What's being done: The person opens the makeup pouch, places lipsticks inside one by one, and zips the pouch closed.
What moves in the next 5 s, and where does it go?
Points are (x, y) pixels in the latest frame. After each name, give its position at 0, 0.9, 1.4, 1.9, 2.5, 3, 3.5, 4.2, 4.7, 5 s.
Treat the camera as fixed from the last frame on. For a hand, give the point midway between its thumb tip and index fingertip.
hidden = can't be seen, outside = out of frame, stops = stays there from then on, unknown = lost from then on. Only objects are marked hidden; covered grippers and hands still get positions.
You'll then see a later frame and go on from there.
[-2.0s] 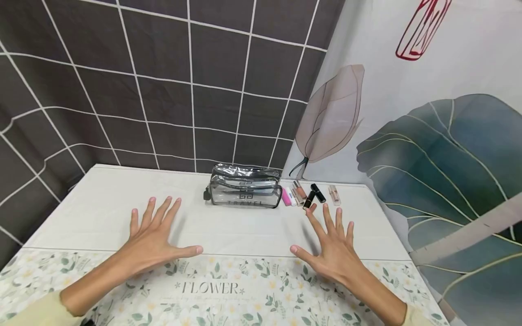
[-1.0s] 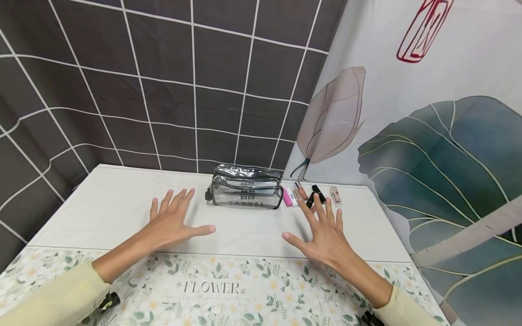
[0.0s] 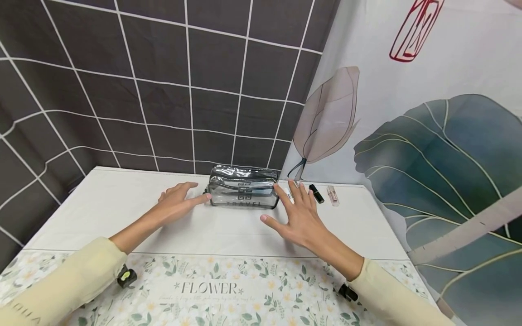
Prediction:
right hand: (272, 201) (267, 188) (263, 182) stops

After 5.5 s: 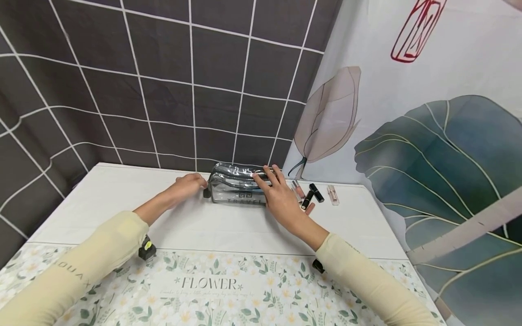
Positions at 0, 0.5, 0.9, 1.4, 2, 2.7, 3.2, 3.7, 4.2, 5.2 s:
left hand: (208, 183) (209, 187) (207, 184) (202, 185) (210, 187) (206, 183) (213, 172) (220, 174) (225, 174) (230, 177)
right hand: (263, 183) (263, 183) (264, 184) (264, 185) (264, 183) (264, 184) (263, 184) (264, 182) (272, 175) (272, 181)

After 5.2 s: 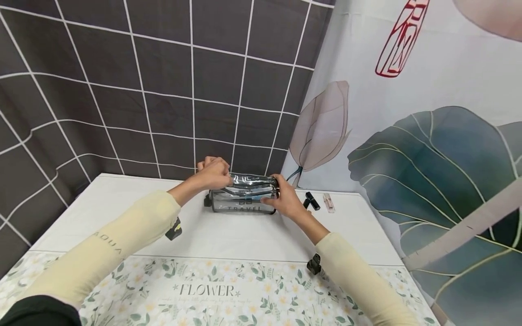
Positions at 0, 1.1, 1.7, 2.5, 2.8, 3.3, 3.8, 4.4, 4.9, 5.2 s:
left hand: (228, 184) (246, 188) (264, 185) (281, 185) (282, 187) (287, 190) (287, 194) stops
right hand: (269, 188) (271, 187) (272, 185) (268, 193) (268, 195) (271, 194) (268, 198) (279, 212) stops

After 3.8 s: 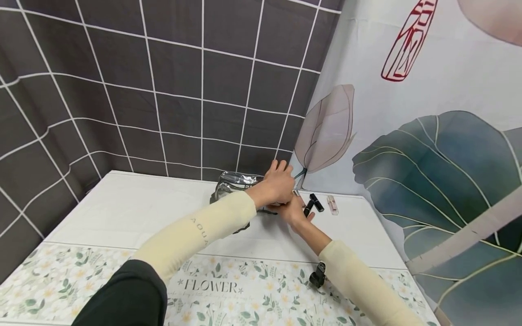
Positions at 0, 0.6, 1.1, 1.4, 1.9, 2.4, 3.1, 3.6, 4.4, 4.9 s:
left hand: (291, 194) (291, 196) (293, 197) (294, 195) (298, 194) (298, 195) (295, 200) (293, 201) (291, 194) (281, 180)
right hand: (273, 198) (283, 212) (284, 211) (283, 211) (284, 214) (283, 210) stops

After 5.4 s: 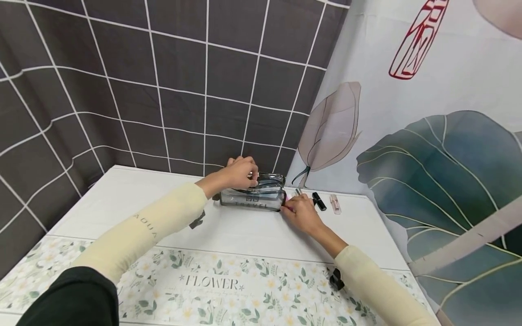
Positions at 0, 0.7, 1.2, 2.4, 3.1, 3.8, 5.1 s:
pale pink and silver lipstick: (335, 204) (335, 204) (335, 204) (335, 204) (335, 204) (335, 201) (329, 191)
left hand: (259, 184) (251, 181) (245, 181) (246, 183) stops
right hand: (285, 209) (286, 209) (287, 209) (307, 204) (332, 200) (342, 209) (340, 200)

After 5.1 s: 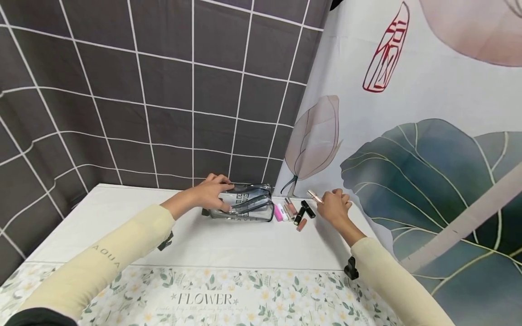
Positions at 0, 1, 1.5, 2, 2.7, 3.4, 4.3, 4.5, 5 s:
pale pink and silver lipstick: (316, 197) (289, 186) (283, 183) (268, 181) (253, 188) (249, 191) (256, 217) stops
right hand: (327, 206) (299, 191) (293, 188) (278, 183) (263, 189) (258, 191) (259, 190) (262, 188) (273, 185)

